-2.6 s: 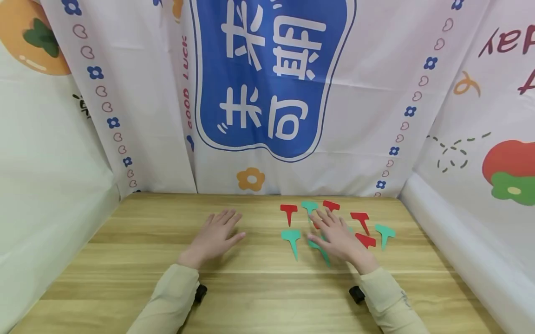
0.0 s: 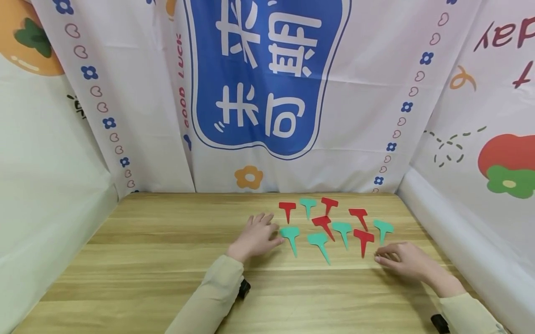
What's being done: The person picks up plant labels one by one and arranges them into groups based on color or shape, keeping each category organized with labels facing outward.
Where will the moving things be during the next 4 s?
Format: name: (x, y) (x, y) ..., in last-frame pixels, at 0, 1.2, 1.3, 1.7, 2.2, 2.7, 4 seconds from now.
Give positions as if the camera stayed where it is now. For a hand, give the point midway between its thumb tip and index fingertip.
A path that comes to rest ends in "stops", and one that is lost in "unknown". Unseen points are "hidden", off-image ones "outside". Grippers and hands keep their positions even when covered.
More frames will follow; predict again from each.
left hand: (274, 233) (276, 245) (277, 246) (281, 247) (284, 242) (282, 240) (275, 239)

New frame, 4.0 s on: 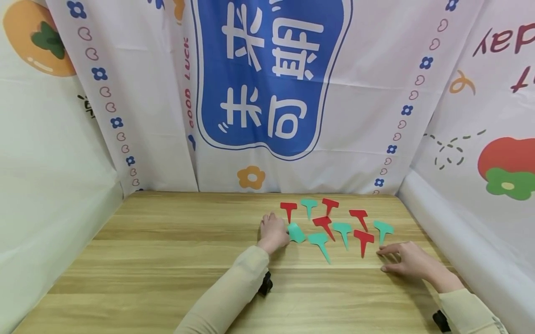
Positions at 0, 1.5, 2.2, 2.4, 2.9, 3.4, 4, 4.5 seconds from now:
green T-shaped plant label: (294, 234) (279, 232) (256, 227) (250, 226) (235, 224) (221, 223) (206, 224) (194, 223)
left hand: (276, 237) (263, 236) (242, 233) (237, 233) (222, 231) (207, 231) (193, 232) (181, 230)

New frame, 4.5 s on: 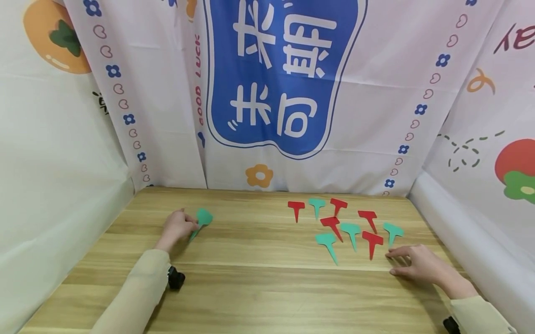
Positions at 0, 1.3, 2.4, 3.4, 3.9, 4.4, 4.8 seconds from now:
green T-shaped plant label: (202, 220) (176, 221) (176, 223) (182, 224) stops
left hand: (190, 226) (161, 228) (157, 229) (162, 227) (165, 229) (171, 216) (174, 219)

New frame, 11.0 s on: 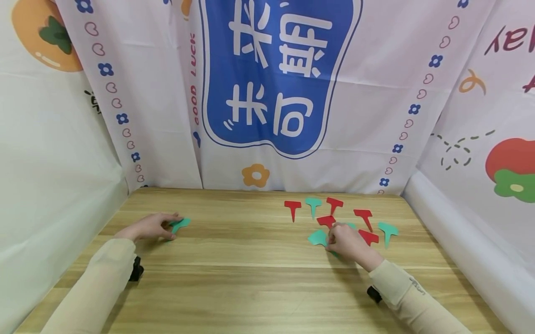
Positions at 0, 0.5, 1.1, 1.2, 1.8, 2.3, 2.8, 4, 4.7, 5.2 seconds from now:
green T-shaped plant label: (319, 239) (318, 240) (318, 239) (318, 239) (317, 237) (312, 237) (308, 235) (279, 226) (260, 223) (249, 222)
right hand: (320, 247) (320, 247) (320, 247) (320, 247) (317, 247) (313, 246) (308, 244) (276, 234) (255, 232) (245, 232)

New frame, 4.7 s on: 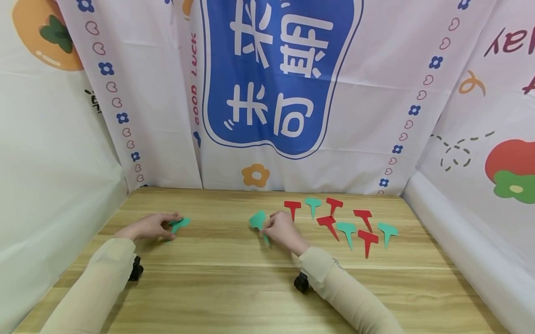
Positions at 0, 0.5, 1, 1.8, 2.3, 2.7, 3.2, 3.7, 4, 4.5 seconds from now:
green T-shaped plant label: (260, 223) (249, 222) (238, 224) (226, 224) (217, 226) (210, 225) (204, 225) stops
right hand: (255, 232) (246, 232) (236, 231) (223, 232) (215, 233) (208, 233) (201, 232) stops

